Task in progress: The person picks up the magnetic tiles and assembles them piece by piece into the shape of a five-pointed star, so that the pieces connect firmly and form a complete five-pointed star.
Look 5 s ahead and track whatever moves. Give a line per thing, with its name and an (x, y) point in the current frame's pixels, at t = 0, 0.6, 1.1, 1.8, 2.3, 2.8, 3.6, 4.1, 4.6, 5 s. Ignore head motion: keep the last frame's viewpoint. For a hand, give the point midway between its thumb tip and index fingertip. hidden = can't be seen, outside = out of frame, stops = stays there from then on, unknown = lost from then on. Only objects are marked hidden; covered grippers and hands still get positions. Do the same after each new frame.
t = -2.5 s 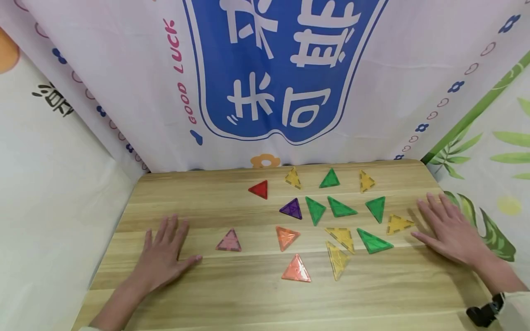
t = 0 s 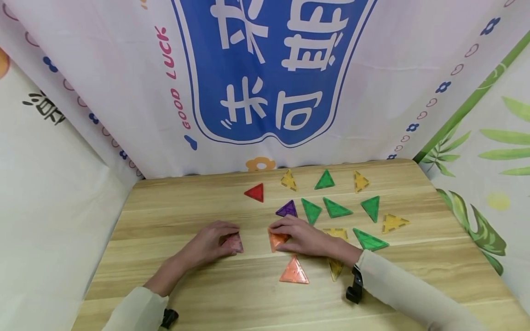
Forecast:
pink triangular magnetic tile: (234, 245) (243, 242) (243, 241) (243, 242) (239, 241) (237, 241) (240, 234) (245, 224) (249, 217) (252, 216)
orange triangular magnetic tile: (277, 240) (259, 240) (258, 239) (258, 240) (255, 241) (251, 242) (249, 238) (248, 234) (250, 231) (251, 231)
red triangular magnetic tile: (256, 192) (256, 192) (256, 192) (256, 194) (261, 206) (264, 228) (263, 234) (264, 235) stops
left hand: (232, 240) (240, 240) (244, 242) (244, 242) (241, 241) (238, 241) (233, 237) (242, 235) (247, 232) (249, 233)
right hand: (266, 239) (249, 241) (254, 218) (250, 196) (256, 209) (259, 232) (261, 236) (283, 214) (283, 215) (276, 213)

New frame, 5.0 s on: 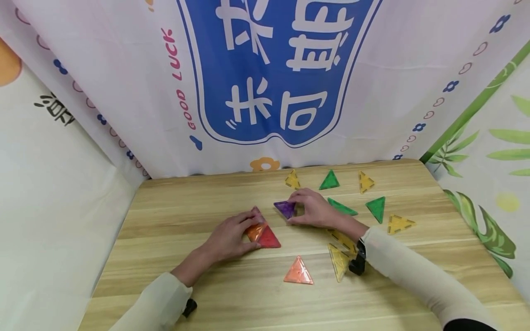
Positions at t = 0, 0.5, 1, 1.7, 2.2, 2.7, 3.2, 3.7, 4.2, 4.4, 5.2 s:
pink triangular magnetic tile: (256, 216) (256, 215) (257, 214) (259, 209) (264, 208) (266, 208) (269, 209) (271, 211) stops
orange triangular magnetic tile: (255, 231) (255, 230) (254, 229) (256, 225) hidden hidden hidden (262, 220) (263, 221) (264, 222) (260, 217)
purple triangular magnetic tile: (286, 209) (281, 223) (279, 231) (280, 232) (280, 232) (281, 234) (276, 237) (273, 240) stops
orange triangular magnetic tile: (299, 272) (299, 272) (299, 272) (299, 272) (297, 274) (297, 268) (298, 233) (291, 225) (284, 232) stops
left hand: (253, 233) (252, 232) (252, 230) (259, 227) (264, 227) (264, 226) (261, 229) stops
right hand: (281, 213) (274, 227) (273, 236) (286, 261) (293, 274) (294, 269) (295, 234) (286, 228) (280, 235) (280, 235) (273, 226)

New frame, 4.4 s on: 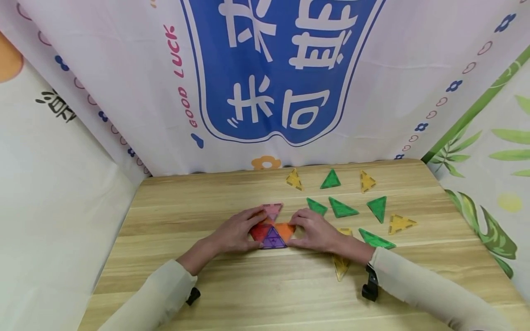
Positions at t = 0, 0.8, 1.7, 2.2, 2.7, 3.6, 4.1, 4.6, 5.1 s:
pink triangular magnetic tile: (273, 211) (272, 211) (250, 213) (225, 211) (206, 213) (195, 216) stops
orange triangular magnetic tile: (265, 221) (261, 215) (242, 215) (217, 212) (197, 215) (181, 218) stops
red triangular magnetic tile: (261, 233) (260, 233) (232, 229) (205, 227) (184, 229) (172, 229) stops
purple triangular magnetic tile: (273, 240) (274, 240) (239, 240) (211, 239) (189, 242) (173, 244) stops
orange triangular magnetic tile: (285, 231) (284, 230) (254, 238) (225, 235) (203, 238) (191, 241) stops
left hand: (258, 229) (260, 231) (231, 228) (205, 225) (185, 228) (177, 222) (202, 210) (240, 203) (273, 188)
right hand: (281, 234) (274, 225) (249, 228) (221, 227) (200, 231) (200, 226) (249, 220) (298, 213) (307, 215)

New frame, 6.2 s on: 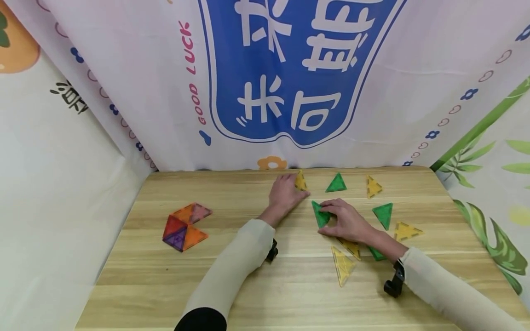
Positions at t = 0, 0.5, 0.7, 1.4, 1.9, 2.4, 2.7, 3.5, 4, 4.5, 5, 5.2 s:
yellow triangular magnetic tile: (301, 182) (296, 184) (288, 185) (255, 192) (250, 201) stops
green triangular magnetic tile: (321, 215) (319, 213) (317, 209) (287, 197) (271, 199) (265, 202) stops
left hand: (296, 183) (290, 185) (283, 186) (250, 194) (245, 202) (246, 205) (246, 205) (288, 223) (323, 253) (337, 266) (332, 267) (325, 263)
right hand: (311, 220) (309, 218) (307, 214) (278, 203) (261, 204) (255, 206) (256, 205) (304, 206) (332, 224) (341, 243) stops

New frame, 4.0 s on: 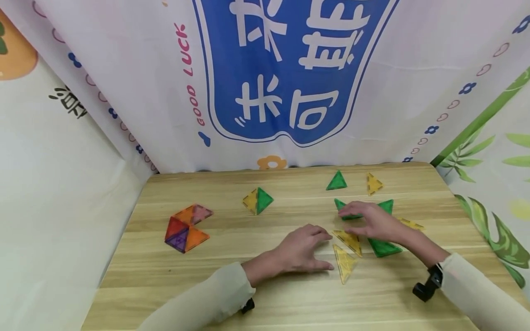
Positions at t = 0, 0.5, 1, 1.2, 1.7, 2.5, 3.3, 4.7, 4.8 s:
yellow triangular magnetic tile: (344, 262) (346, 264) (341, 264) (334, 261) (312, 237) (295, 207) (300, 206) stops
yellow triangular magnetic tile: (350, 240) (349, 239) (350, 241) (349, 240) (340, 232) (322, 218) (323, 215) (319, 209) (317, 208)
left hand: (324, 251) (338, 264) (334, 265) (327, 261) (307, 238) (290, 207) (290, 212) (292, 217) (292, 216)
right hand: (333, 222) (342, 241) (344, 245) (344, 245) (336, 237) (318, 222) (317, 218) (311, 215) (310, 214)

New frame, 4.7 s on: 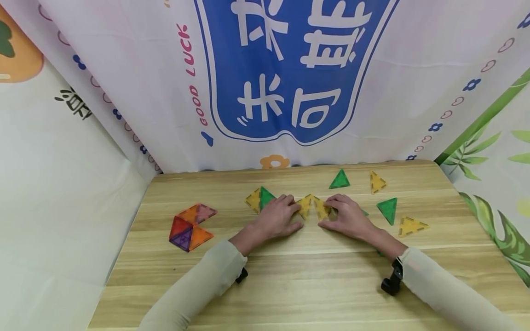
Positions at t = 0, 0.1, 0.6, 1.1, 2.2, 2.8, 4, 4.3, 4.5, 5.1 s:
yellow triangular magnetic tile: (305, 205) (305, 205) (299, 201) (296, 194) stops
yellow triangular magnetic tile: (321, 208) (320, 207) (309, 203) (307, 196) stops
green triangular magnetic tile: (364, 212) (364, 212) (364, 212) hidden (349, 209) (349, 212) (319, 268) (317, 280) (318, 282) (326, 286)
green triangular magnetic tile: (379, 244) (379, 244) (379, 244) (379, 244) (382, 241) (384, 244) (354, 272) (347, 284) (346, 287) (344, 288)
left hand: (295, 216) (295, 215) (290, 209) (293, 197) (342, 211) (339, 210) (311, 259) (311, 270) (312, 273) (315, 276)
right hand: (314, 214) (312, 214) (302, 208) (310, 200) (371, 243) (374, 248) (351, 272) (343, 284) (342, 287) (336, 286)

